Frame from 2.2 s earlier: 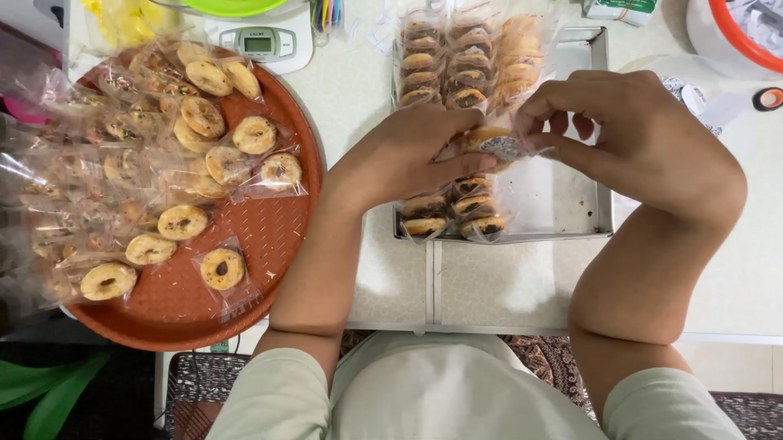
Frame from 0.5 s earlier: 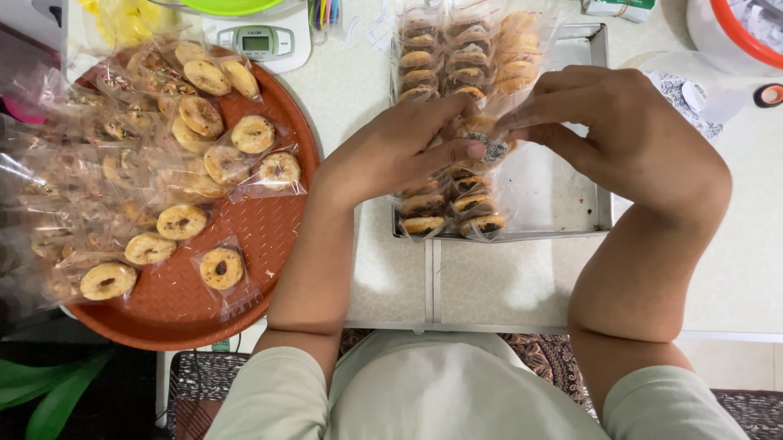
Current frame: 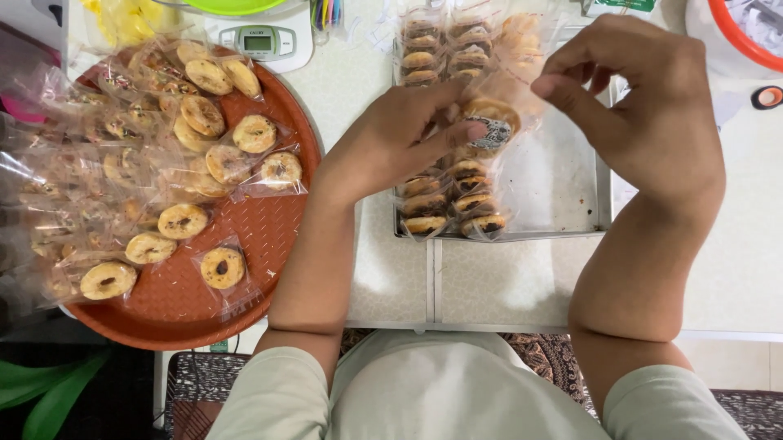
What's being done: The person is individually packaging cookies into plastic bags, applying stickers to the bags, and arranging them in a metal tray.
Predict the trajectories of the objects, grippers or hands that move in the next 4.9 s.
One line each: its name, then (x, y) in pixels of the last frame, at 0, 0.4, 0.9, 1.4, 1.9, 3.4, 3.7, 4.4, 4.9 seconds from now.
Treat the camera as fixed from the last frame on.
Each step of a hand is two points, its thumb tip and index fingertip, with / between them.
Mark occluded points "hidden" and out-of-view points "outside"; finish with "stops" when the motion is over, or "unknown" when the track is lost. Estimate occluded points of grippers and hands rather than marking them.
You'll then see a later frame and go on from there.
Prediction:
bagged cookie: (492, 120) (499, 107) (554, 125) (527, 128) stops
bagged cookie: (242, 78) (242, 78) (242, 78) (242, 78) (242, 78) hidden (361, 32) (520, 79) (486, 126)
round black-and-white sticker: (489, 133) (502, 119) (512, 127) (519, 134) (526, 140) stops
left hand: (487, 131)/(466, 131) (486, 137)/(475, 125) (425, 115)/(418, 90) (425, 122)/(418, 95) (423, 120)/(413, 96) (264, 76)/(225, 43) (374, 94)/(358, 39) (515, 186)/(541, 107) (479, 156)/(457, 108)
right hand: (532, 74)/(550, 87) (502, 132)/(515, 61) (563, 142)/(567, 117) (534, 144)/(547, 117) (548, 140)/(571, 101) (704, 117)/(741, 54) (574, 150)/(585, 80) (515, 135)/(523, 85) (502, 134)/(478, 104)

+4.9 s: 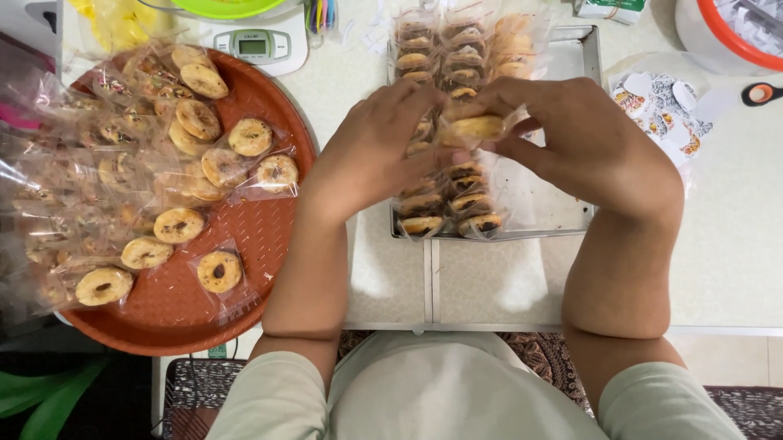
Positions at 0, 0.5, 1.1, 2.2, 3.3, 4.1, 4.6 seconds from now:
bagged cookie: (473, 128) (448, 122) (441, 125) (471, 139) (472, 145) (468, 131) (486, 142)
round black-and-white sticker: hidden hidden hidden (528, 78) (488, 135) (473, 139) (491, 156)
left hand: (467, 158)/(446, 111) (466, 138)/(439, 146) (455, 138)/(428, 147) (483, 156)/(446, 151) (472, 171)/(463, 147) (469, 158)/(451, 136) (482, 160)/(439, 155)
right hand: (490, 136)/(466, 107) (641, 84)/(646, 69) (624, 111)/(644, 89) (557, 68)/(560, 56) (520, 127)/(514, 130) (541, 116)/(522, 108) (540, 112)/(525, 118)

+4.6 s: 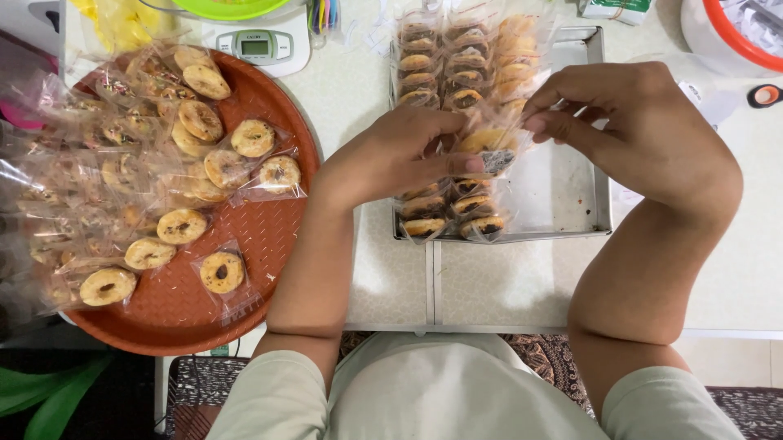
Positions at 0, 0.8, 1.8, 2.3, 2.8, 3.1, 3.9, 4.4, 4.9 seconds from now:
bagged cookie: (489, 145) (502, 135) (528, 151) stops
left hand: (485, 164)/(441, 159) (481, 126)/(456, 153) (394, 106)/(393, 76) (400, 104)/(398, 76) (403, 105)/(401, 78) (400, 105)/(398, 77) (397, 105)/(395, 77) (394, 103)/(390, 80) (393, 107)/(389, 79)
right hand: (545, 116)/(529, 122) (519, 151)/(522, 96) (545, 158)/(554, 134) (530, 177)/(551, 134) (516, 172)/(546, 124) (520, 175)/(560, 93) (568, 138)/(565, 95) (613, 50)/(541, 26) (595, 69)/(588, 37)

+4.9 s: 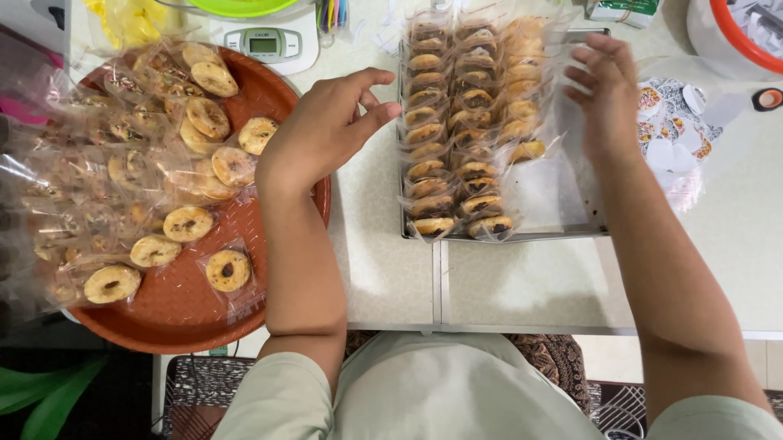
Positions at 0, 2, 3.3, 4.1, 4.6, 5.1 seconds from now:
bagged cookie: (214, 78) (204, 76) (481, 101) (444, 93) (446, 97) (470, 108)
round black-and-white sticker: hidden hidden hidden (690, 103) (710, 103) (745, 25)
left hand: (399, 105)/(394, 78) (255, 64)/(201, 52) (486, 123)/(474, 114) (451, 106)/(420, 112) (451, 109)/(418, 117) (481, 124)/(480, 99)

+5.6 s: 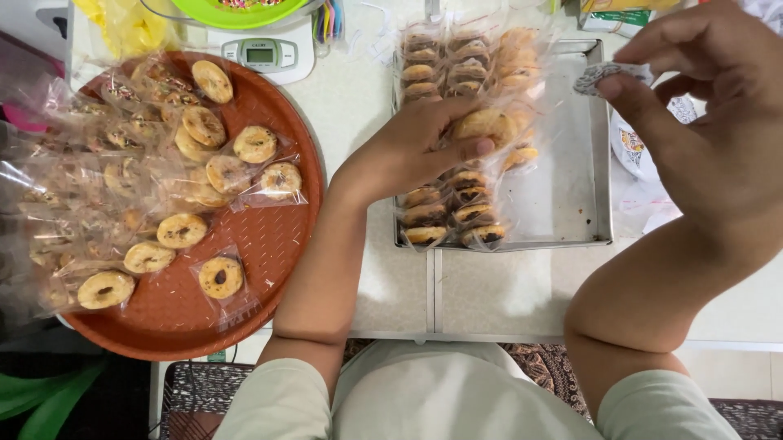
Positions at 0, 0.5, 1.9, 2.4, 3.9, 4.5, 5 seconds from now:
bagged cookie: (485, 130) (482, 130) (487, 146) (485, 153) (469, 133) (469, 132) (471, 139)
round black-and-white sticker: (608, 81) (587, 76) (520, 129) (499, 148) (480, 144) (474, 149) (474, 156)
left hand: (495, 146)/(485, 132) (493, 143)/(462, 146) (494, 158)/(469, 150) (495, 162)/(467, 153) (487, 160)/(482, 125) (486, 162)/(482, 117) (486, 171)/(478, 129)
right hand: (605, 72)/(641, 56) (606, 61)/(613, 64) (544, 116)/(539, 107) (521, 141)/(523, 127) (506, 155)/(500, 126) (521, 132)/(497, 132) (542, 125)/(503, 152)

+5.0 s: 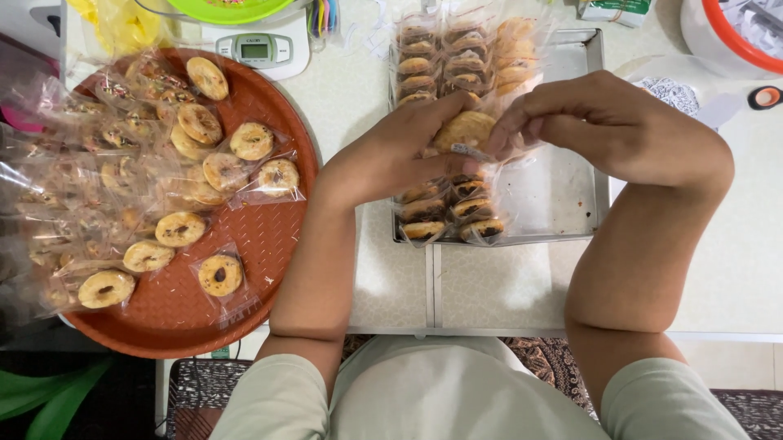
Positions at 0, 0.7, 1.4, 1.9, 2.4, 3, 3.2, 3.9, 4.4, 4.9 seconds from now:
bagged cookie: (466, 134) (464, 139) (468, 136) (464, 136) (464, 136) (466, 138) (466, 136) (469, 129) (475, 123) (483, 117)
round black-and-white sticker: (470, 152) (468, 152) (487, 134) (478, 139) (474, 142) (479, 143) (479, 140) (471, 135) (478, 129) (484, 127)
left hand: (482, 167)/(474, 125) (469, 168)/(474, 129) (480, 162)/(473, 129) (478, 159)/(472, 124) (477, 160)/(472, 126) (478, 159)/(474, 123) (479, 159)/(473, 123) (482, 147)/(459, 137) (486, 139)/(435, 139) (487, 151)/(464, 127)
right hand: (538, 119)/(499, 148) (483, 165)/(491, 161) (514, 122)/(514, 125) (506, 131)/(514, 138) (493, 136)/(505, 137) (509, 139)/(515, 147) (519, 136)/(516, 144) (533, 71)/(512, 109) (510, 96)/(531, 84) (494, 138)/(498, 96)

